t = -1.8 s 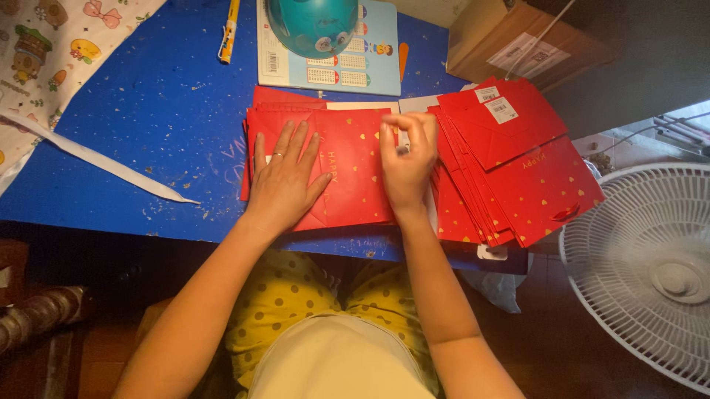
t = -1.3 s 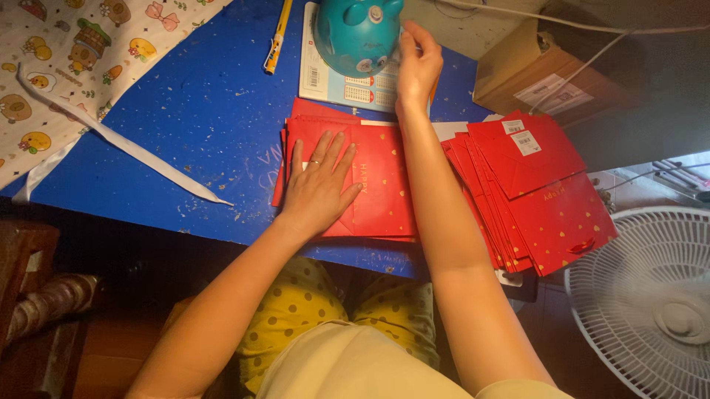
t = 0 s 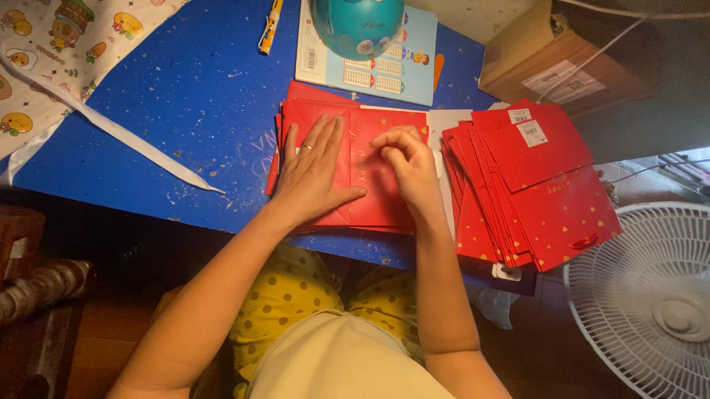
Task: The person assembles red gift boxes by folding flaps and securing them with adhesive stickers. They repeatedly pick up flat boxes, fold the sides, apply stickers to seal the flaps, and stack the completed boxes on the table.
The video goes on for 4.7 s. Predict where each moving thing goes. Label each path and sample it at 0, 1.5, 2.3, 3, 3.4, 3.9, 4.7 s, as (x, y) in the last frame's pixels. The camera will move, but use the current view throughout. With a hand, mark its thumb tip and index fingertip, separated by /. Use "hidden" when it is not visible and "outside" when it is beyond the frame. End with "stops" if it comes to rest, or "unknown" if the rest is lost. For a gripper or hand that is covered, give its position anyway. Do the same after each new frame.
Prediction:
small clear round sticker: (372, 146) (354, 164) (352, 164) (347, 163) (349, 161) hidden hidden
right hand: (386, 151)/(375, 146) (374, 168)/(358, 165) (355, 165)/(361, 164) (345, 163)/(361, 164) (349, 160)/(362, 163) (360, 158)/(366, 150) (356, 161)/(364, 155)

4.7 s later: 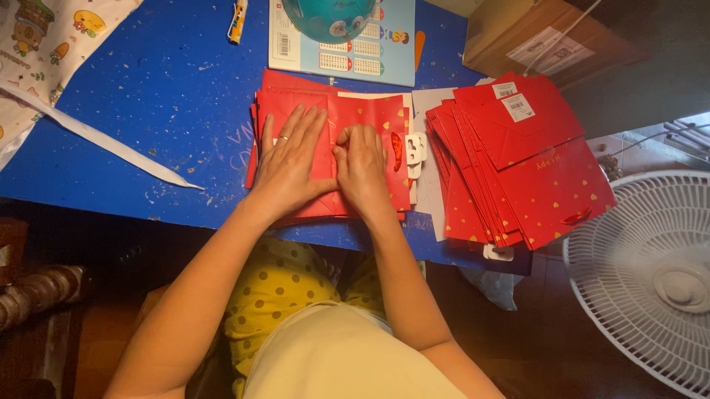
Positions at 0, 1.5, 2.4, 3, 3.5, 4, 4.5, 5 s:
red gift bag with gold hearts: (333, 154) (333, 154) (355, 147) (634, 176) (533, 159) (527, 155) stops
left hand: (342, 185)/(321, 111) (327, 162)/(319, 117) (254, 98)/(252, 85) (321, 145)/(324, 140) (323, 149)/(327, 145) (332, 167)/(331, 133) (333, 168)/(332, 142) (333, 167)/(332, 141)
right hand: (336, 149)/(344, 141) (344, 227)/(346, 176) (406, 204)/(406, 194) (669, 264)/(660, 263) (474, 175)/(480, 169) (378, 100)/(380, 100) outside outside

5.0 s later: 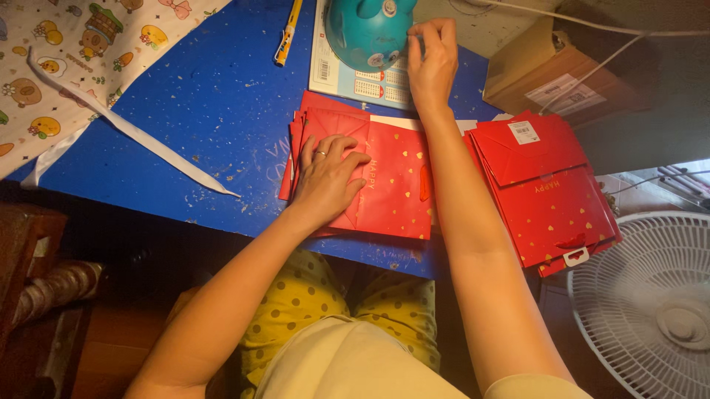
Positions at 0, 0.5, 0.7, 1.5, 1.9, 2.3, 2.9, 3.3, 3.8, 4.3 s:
small clear round sticker: (412, 30) (407, 95) (381, 148) (363, 173) stops
left hand: (363, 184)/(365, 160) (365, 185)/(362, 141) (372, 199)/(356, 134) (367, 194)/(353, 132) stops
right hand: (410, 28)/(412, 23) (413, 95)/(417, 97) (385, 143)/(388, 146) (365, 169)/(375, 172) (364, 170)/(375, 173) (362, 170)/(376, 159) (360, 172)/(376, 158) (381, 166)/(389, 153) (363, 173)/(385, 153) (374, 160)/(387, 154)

